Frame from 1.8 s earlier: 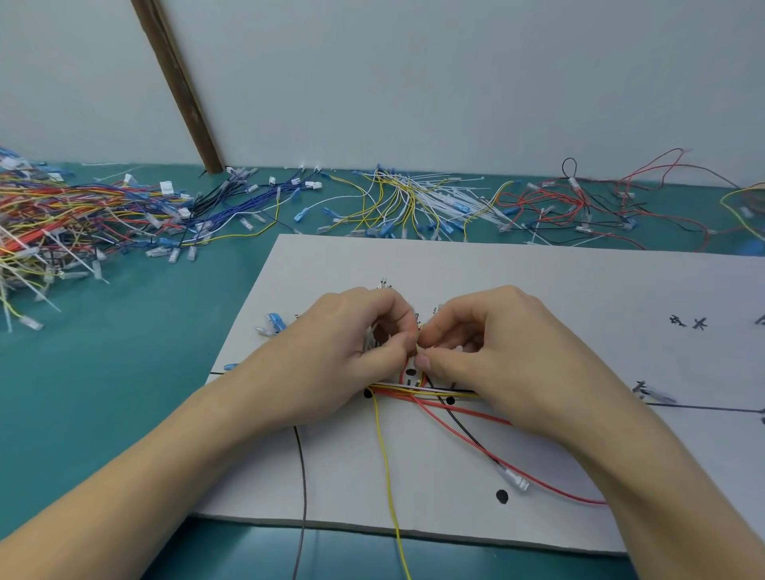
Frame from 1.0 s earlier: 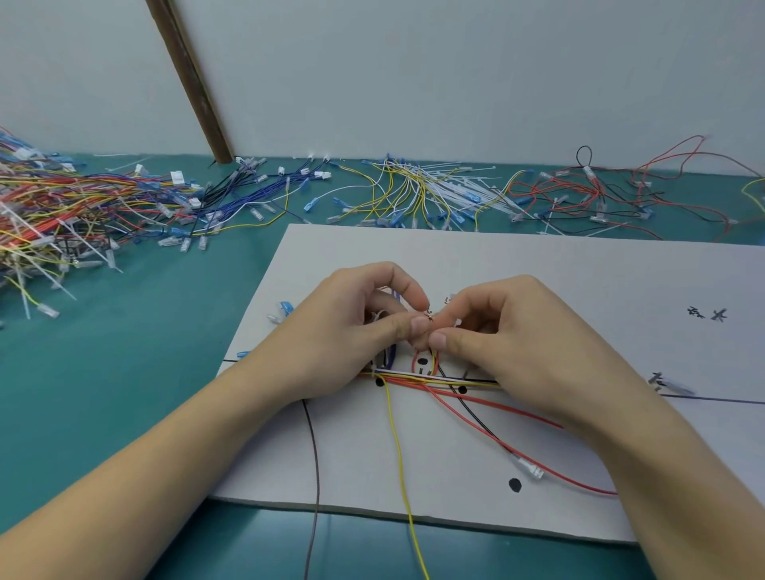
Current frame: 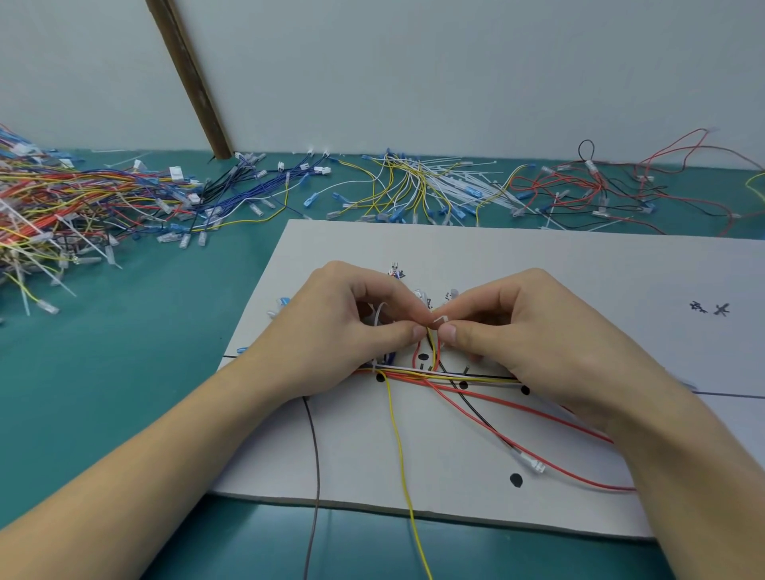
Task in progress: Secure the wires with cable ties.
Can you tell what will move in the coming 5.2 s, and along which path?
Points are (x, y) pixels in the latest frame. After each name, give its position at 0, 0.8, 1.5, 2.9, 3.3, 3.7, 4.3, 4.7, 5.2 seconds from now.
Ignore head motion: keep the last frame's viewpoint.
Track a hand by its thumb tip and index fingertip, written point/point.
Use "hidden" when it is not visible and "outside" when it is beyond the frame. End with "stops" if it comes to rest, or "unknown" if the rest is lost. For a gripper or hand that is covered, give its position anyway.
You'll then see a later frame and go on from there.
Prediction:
white cable tie: (439, 319) (434, 320) (436, 324) (443, 334) (441, 333) (442, 335) (447, 325) (445, 327) (440, 329)
left hand: (418, 328)/(429, 323) (426, 329)/(435, 315) (432, 330)/(432, 325) (436, 337)/(432, 340) (431, 340)/(435, 343) (431, 346)/(432, 346) (428, 350)/(431, 350) (425, 348)/(433, 350) (431, 351)/(433, 349)
right hand: (442, 323)/(429, 323) (434, 325)/(435, 326) (436, 323)/(442, 340) (448, 314)/(451, 339) (446, 318)/(444, 339) (450, 321)/(447, 342) (464, 300)/(469, 326) (452, 295)/(456, 320) (456, 292)/(457, 317)

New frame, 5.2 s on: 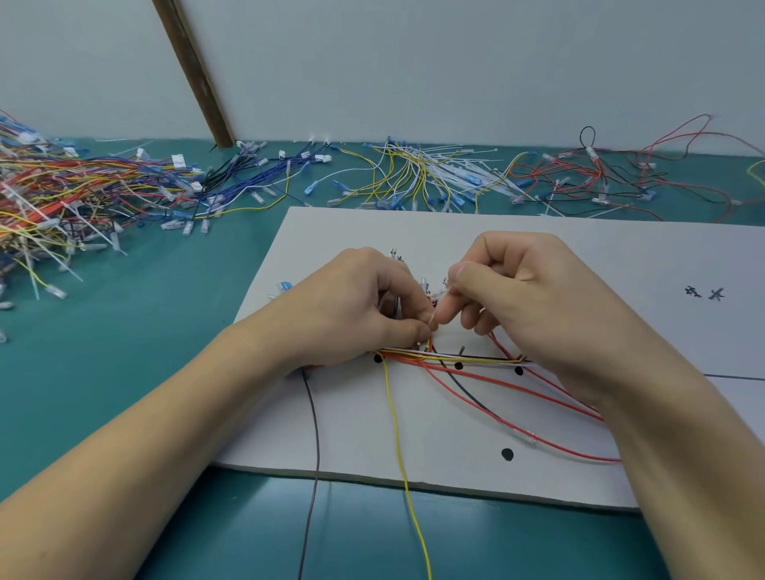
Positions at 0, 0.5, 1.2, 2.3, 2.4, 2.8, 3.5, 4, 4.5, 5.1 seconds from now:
black wire with clear terminal: (472, 398) (472, 398) (467, 401) (415, 416) (418, 410) stops
left hand: (428, 333)/(429, 331) (425, 334)/(427, 334) (426, 330)/(428, 332) (401, 311)/(432, 310) (396, 302)/(427, 289) (406, 293)/(423, 286) (417, 290)/(420, 295) (405, 280)/(417, 275) (399, 269)/(406, 273) (400, 270)/(406, 279)
right hand: (452, 274)/(452, 299) (450, 270)/(447, 287) (494, 452)/(486, 440) (414, 431)/(423, 440) (449, 396)/(441, 414) (440, 281)/(419, 266) (431, 291)/(418, 293) (468, 195)/(457, 196) (395, 176)/(406, 177) (352, 139)/(341, 146)

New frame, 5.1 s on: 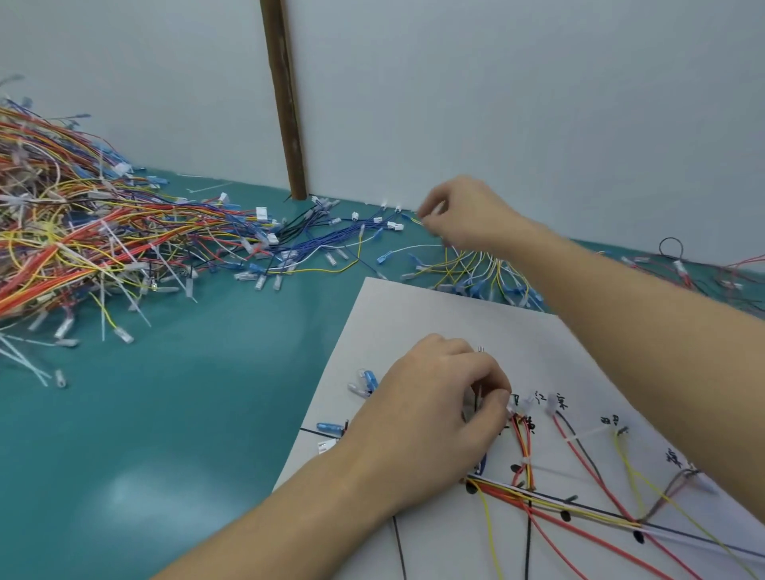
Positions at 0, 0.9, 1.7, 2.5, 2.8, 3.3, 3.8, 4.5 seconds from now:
white cable tie: (428, 220) (555, 231) (591, 251) outside (747, 450) (626, 387) (655, 388) outside
multicolored wire harness: (528, 497) (528, 497) (528, 497) (528, 497) (547, 504) (532, 499) (533, 496) (554, 507)
left hand: (506, 388)/(510, 398) (509, 392)/(510, 404) (508, 387)/(507, 400) (595, 390)/(632, 380) (603, 481)/(629, 489) (575, 549)/(584, 521) (588, 538)/(571, 520) (592, 548)/(585, 540)
right hand: (439, 219)/(425, 223) (563, 246)/(557, 248) (584, 225)/(586, 230) outside (738, 447)/(742, 448) (616, 404)/(615, 372) (660, 377)/(646, 375) outside

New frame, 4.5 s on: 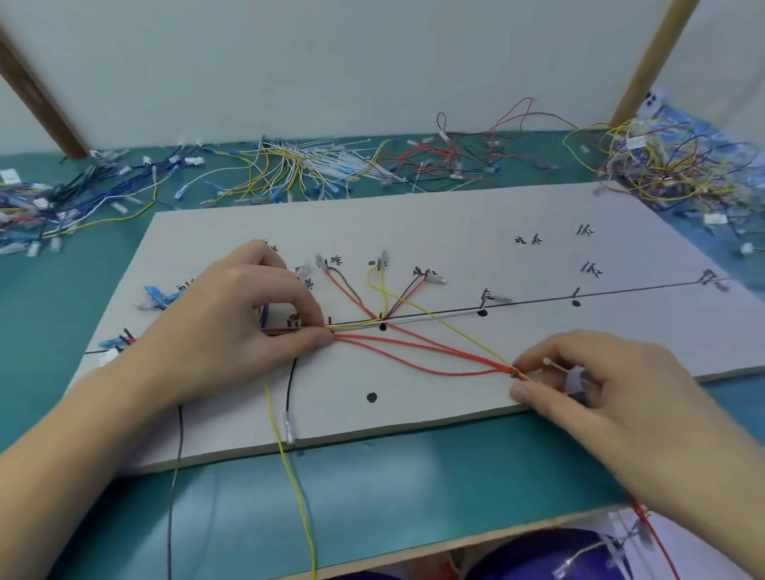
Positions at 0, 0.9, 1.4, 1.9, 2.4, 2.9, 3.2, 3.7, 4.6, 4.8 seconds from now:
white cable tie: (565, 372) (519, 310) (428, 325) (435, 320) (375, 210) (346, 272) (337, 264) (344, 250) (325, 259) (322, 266)
multicolored wire harness: (313, 329) (311, 329) (315, 330) (327, 330) (333, 331) (317, 332) (310, 331) (318, 331) stops
left hand: (331, 341)/(322, 337) (340, 335)/(336, 324) (336, 328)/(354, 293) (328, 326)/(382, 306) (330, 329)/(383, 304) (334, 332)/(352, 310) (333, 340)/(323, 295) (324, 321)/(323, 303) (321, 308)/(324, 298) (320, 309)/(325, 304)
right hand: (517, 398)/(521, 386) (461, 313)/(469, 318) (397, 325)/(375, 319) (409, 328)/(394, 337) (360, 161)/(322, 177) (342, 226)/(334, 231) (337, 234)/(327, 233) (349, 235)/(336, 230) (327, 250)/(319, 240) (322, 255)/(315, 245)

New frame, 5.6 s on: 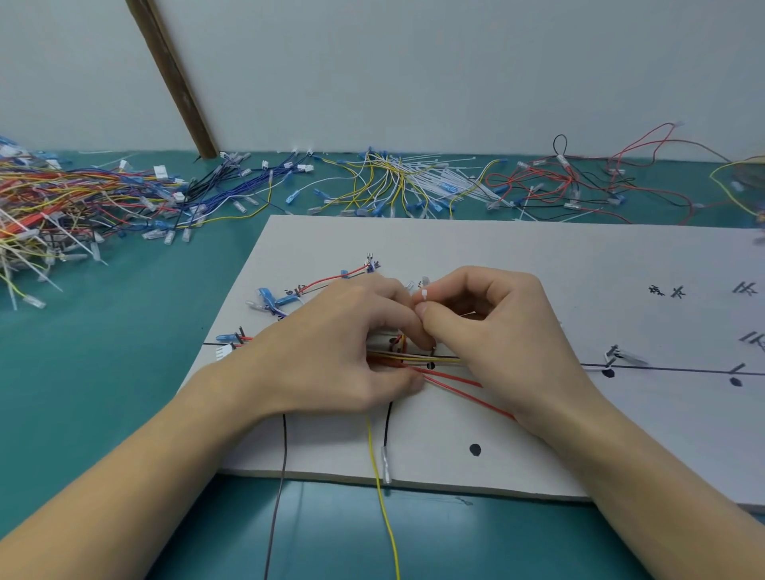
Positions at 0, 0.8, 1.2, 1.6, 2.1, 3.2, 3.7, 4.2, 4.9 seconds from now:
white cable tie: (426, 311) (426, 329) (428, 332) (426, 324) (429, 321) (423, 348) (436, 346) (434, 333) (432, 331)
multicolored wire harness: (406, 360) (399, 358) (401, 358) (401, 358) (406, 357) (419, 364) stops
left hand: (421, 374)/(432, 353) (405, 370)/(441, 383) (458, 424)/(444, 388) (465, 426)/(442, 385) (466, 380)/(432, 372) (452, 353)/(392, 311) (445, 358)/(434, 341) (434, 354)/(438, 337) (429, 347)/(431, 336)
right hand: (421, 309)/(418, 310) (432, 317)/(416, 317) (434, 317)/(417, 317) (435, 317)/(421, 318) (434, 322)/(424, 318) (437, 328)/(421, 332) (436, 323)/(422, 330) (435, 332)/(428, 318) (438, 331)/(426, 320)

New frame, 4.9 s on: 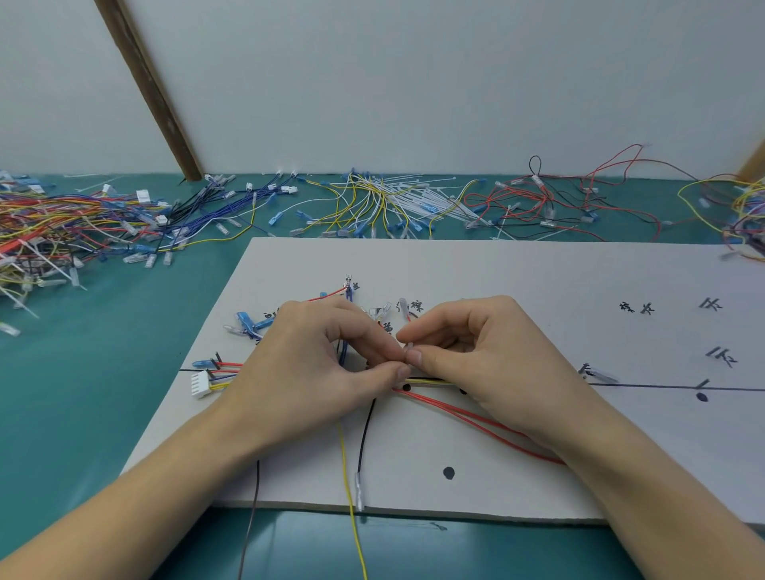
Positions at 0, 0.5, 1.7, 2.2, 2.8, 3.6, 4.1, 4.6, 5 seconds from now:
white cable tie: (406, 354) (404, 363) (393, 373) (392, 374) (402, 366) (399, 365) (401, 360) (403, 362) (402, 367)
left hand: (403, 370)/(404, 359) (400, 369)/(406, 359) (404, 363)/(410, 352) (408, 366)/(410, 347) (409, 363)/(399, 355) (386, 366)/(401, 354) (387, 363)/(394, 358) stops
right hand: (413, 353)/(401, 342) (416, 354)/(399, 349) (413, 356)/(399, 336) (412, 356)/(399, 342) (411, 357)/(400, 360) (407, 355)/(396, 336) (407, 359)/(401, 349) stops

